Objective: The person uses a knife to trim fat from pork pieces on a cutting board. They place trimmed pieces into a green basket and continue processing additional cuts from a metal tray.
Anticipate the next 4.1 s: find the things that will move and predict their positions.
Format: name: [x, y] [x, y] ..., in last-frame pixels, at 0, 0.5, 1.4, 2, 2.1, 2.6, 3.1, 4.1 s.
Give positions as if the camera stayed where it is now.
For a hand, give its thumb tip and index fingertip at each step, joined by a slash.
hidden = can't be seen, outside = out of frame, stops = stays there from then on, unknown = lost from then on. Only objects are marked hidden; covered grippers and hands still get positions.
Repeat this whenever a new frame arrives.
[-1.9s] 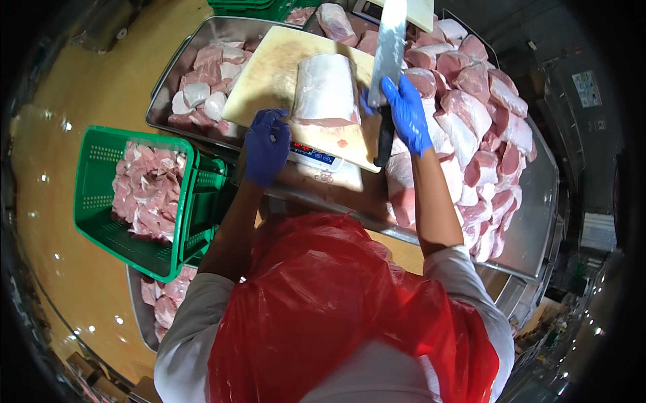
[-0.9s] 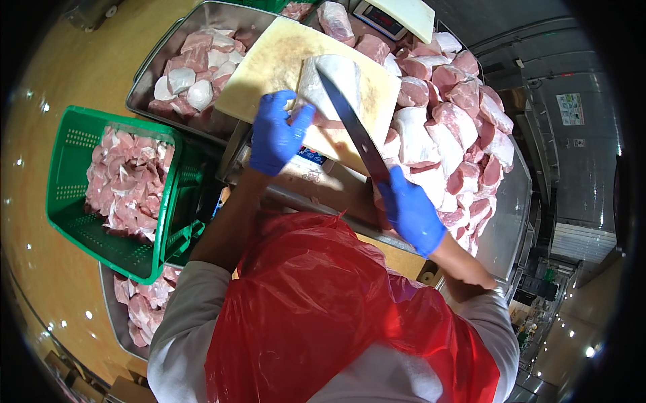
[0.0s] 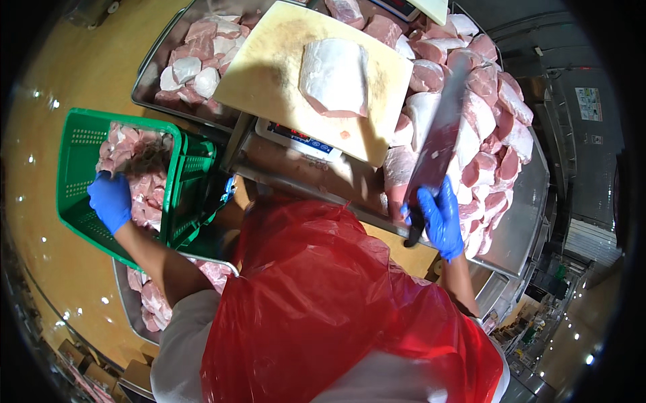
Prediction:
large knife with black handle: [436, 146] [462, 101] [359, 144] [282, 57] [279, 61] [343, 136] [343, 141] [306, 68]
pork loin piece with white fat cap: [335, 77] [341, 74] [307, 74] [307, 74] [307, 74] [307, 74] [307, 74] [315, 68]
thin pork trimming: hidden hidden hidden [291, 102] [290, 103] [277, 112] [217, 143] hidden
left hand: [119, 160]/[114, 156] [341, 101]/[346, 76] [239, 115]/[236, 107] [287, 103]/[276, 107] [287, 104]/[277, 111] [267, 117]/[262, 117] [205, 138]/[204, 134] [297, 106]/[287, 99]
right hand: [420, 191]/[422, 176] [443, 111]/[446, 102] [383, 174]/[386, 160] [302, 101]/[306, 85] [305, 105]/[306, 90] [382, 182]/[378, 154] [376, 177]/[367, 155] [329, 101]/[335, 86]

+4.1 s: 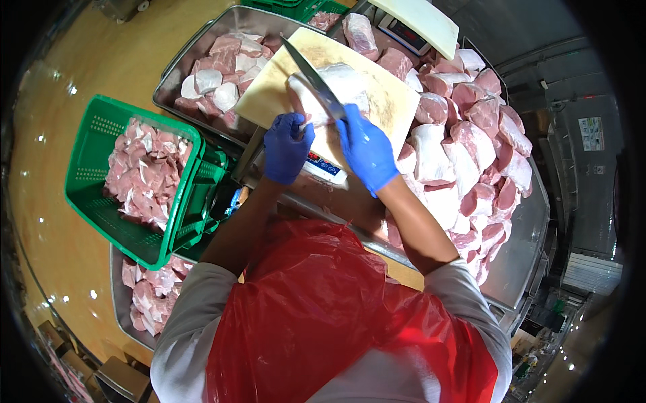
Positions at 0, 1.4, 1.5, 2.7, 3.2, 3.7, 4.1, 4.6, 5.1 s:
large knife with black handle: [323, 93] [366, 154] [381, 162] [347, 114] [338, 140] [323, 102] [314, 126] [431, 142] [411, 118]
thin pork trimming: [303, 119] [276, 142] [237, 142] hidden hidden hidden hidden hidden hidden
left hand: [311, 127]/[302, 120] [257, 139]/[254, 140] [226, 142]/[226, 143] [304, 129]/[302, 122] [296, 131]/[292, 131] [304, 125]/[297, 126] [294, 128]/[285, 129] [249, 124]/[242, 104] [304, 119]/[306, 114]
right hand: [341, 125]/[347, 112] [404, 184]/[397, 166] [425, 194]/[415, 175] [359, 155]/[364, 145] [368, 164]/[365, 152] [345, 155]/[346, 139] [339, 166]/[339, 152] [411, 172]/[417, 158] [400, 151]/[404, 148]

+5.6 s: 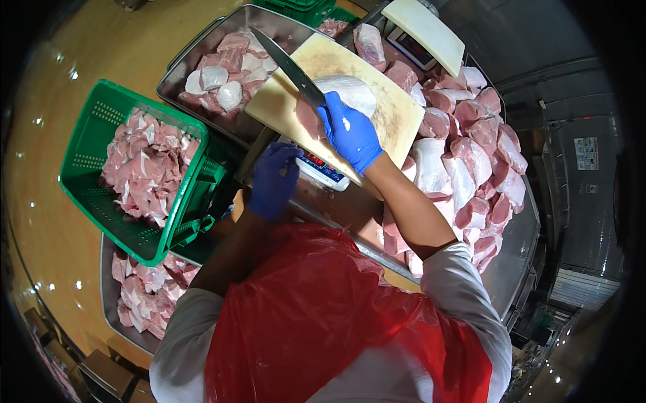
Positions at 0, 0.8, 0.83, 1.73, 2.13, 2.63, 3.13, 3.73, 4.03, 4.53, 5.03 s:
large knife with black handle: [298, 77] [363, 123] [356, 115] [330, 104] [313, 110] [338, 125] [417, 128] [426, 156] [363, 122] [367, 182] [347, 109]
pork loin piece with white fat cap: [343, 98] [343, 98] [343, 98] [343, 98] [343, 98] [343, 98] [343, 98] [353, 114] [345, 113] [352, 112] [352, 112]
thin pork trimming: hidden [313, 109] [312, 111] [311, 126] [302, 127] [301, 160] [125, 156] hidden hidden hidden hidden
left hand: [294, 162]/[299, 153] [324, 124]/[313, 121] [321, 126]/[310, 124] [306, 145]/[296, 145] [291, 137]/[280, 139] [288, 172]/[286, 162] [129, 160]/[127, 149] [330, 148]/[332, 133] [325, 152]/[331, 137] [256, 142]/[258, 134] [296, 130]/[296, 114]
right hand: [323, 117]/[330, 107] [372, 168]/[379, 160] [364, 161]/[371, 152] [346, 158]/[352, 147] [334, 152]/[338, 143] [354, 188]/[359, 172] [410, 144]/[414, 140] [409, 179]/[411, 178] [363, 158]/[370, 151] [396, 214]/[393, 202] [354, 145]/[360, 138]

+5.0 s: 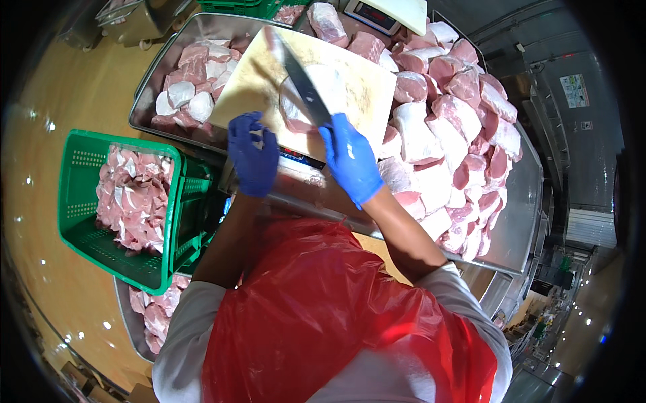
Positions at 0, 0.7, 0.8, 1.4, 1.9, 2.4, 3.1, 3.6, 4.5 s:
large knife with black handle: [309, 96] [368, 153] [362, 141] [288, 117] [410, 141] [335, 112] [285, 85] [353, 122] [325, 159]
pork loin piece with white fat cap: [316, 97] [316, 97] [316, 97] [316, 97] [316, 97] [301, 94] [311, 91] [305, 94] [316, 97]
thin pork trimming: hidden [304, 128] [315, 132] [300, 141] [127, 200] hidden hidden hidden hidden
thin pork trimming: hidden hidden hidden hidden hidden hidden hidden [277, 101] [254, 114]
left hand: [264, 129]/[259, 114] [294, 141]/[282, 123] [316, 142]/[299, 121] [302, 142]/[300, 139] [137, 197]/[132, 193] [281, 84]/[282, 66] [251, 155]/[255, 143] [279, 102]/[273, 93] [248, 115]/[247, 119]
right hand: [325, 131]/[330, 122] [406, 185]/[408, 176] [390, 179]/[394, 170] [327, 143]/[322, 131] [418, 170]/[422, 157] [332, 123]/[320, 114] [301, 122]/[306, 109] [376, 173]/[380, 160] [364, 204]/[363, 188]

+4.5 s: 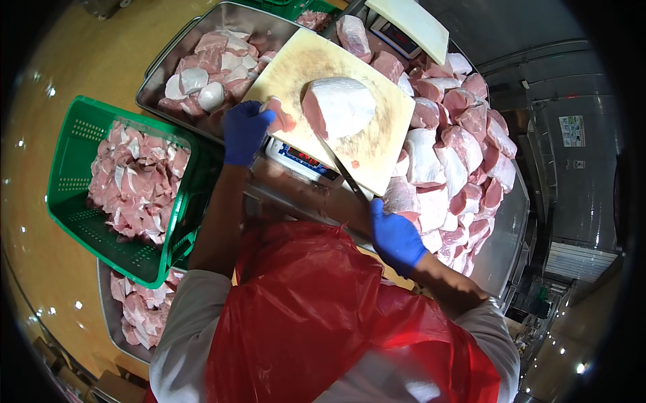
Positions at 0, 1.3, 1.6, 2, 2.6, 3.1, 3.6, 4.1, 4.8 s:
large knife with black handle: [343, 171] [302, 158] [256, 222] [431, 137] [418, 167] [350, 90] [385, 167] [346, 102] [356, 126]
left hand: [272, 115]/[270, 119] [297, 165]/[303, 140] [87, 184]/[82, 154] [283, 106]/[276, 82] [328, 119]/[342, 114] [288, 152]/[295, 142] [296, 139]/[298, 127] [337, 134]/[333, 137] [326, 157]/[320, 155]
right hand: [375, 219]/[375, 204] [329, 205]/[337, 187] [324, 235]/[313, 216] [426, 164]/[426, 159] [414, 192]/[413, 191] [359, 129]/[366, 126] [410, 195]/[414, 188] [352, 139]/[361, 132] [363, 178]/[369, 168]

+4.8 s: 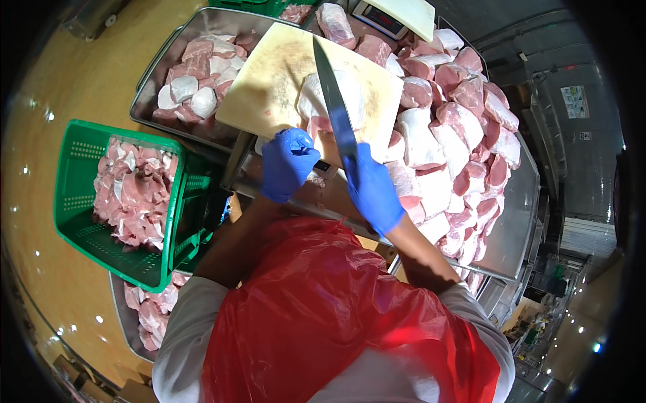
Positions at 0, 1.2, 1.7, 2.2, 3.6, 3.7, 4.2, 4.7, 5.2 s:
large knife with black handle: [338, 113] [311, 106] [329, 151] [325, 157] [414, 104] [416, 114] [430, 247] [426, 261] [434, 193]
pork loin piece with white fat cap: [331, 101] [333, 112] [343, 128] [338, 121] [266, 47] [250, 38] hidden hidden hidden
pink marbled pork chunk: [459, 123] [459, 123] [459, 123] [459, 123] [459, 123] [459, 123] [459, 123] [455, 110] [342, 104]
thin pork trimming: [318, 129] [304, 158] [301, 159] [258, 130] hidden hidden hidden hidden hidden
left hand: [311, 148]/[305, 147] [292, 171]/[290, 168] [278, 160]/[279, 153] [219, 128]/[223, 114] [232, 60]/[236, 60] [219, 53]/[220, 57] [439, 127]/[462, 116] [441, 114]/[446, 101] [324, 115]/[331, 78]
right hand: [351, 166]/[356, 155] [324, 157]/[333, 146] [359, 195]/[360, 181] [351, 200]/[353, 189] [402, 128]/[388, 108] [406, 138]/[393, 118] [418, 257]/[415, 249] [417, 267]/[414, 261] [427, 206]/[422, 200]

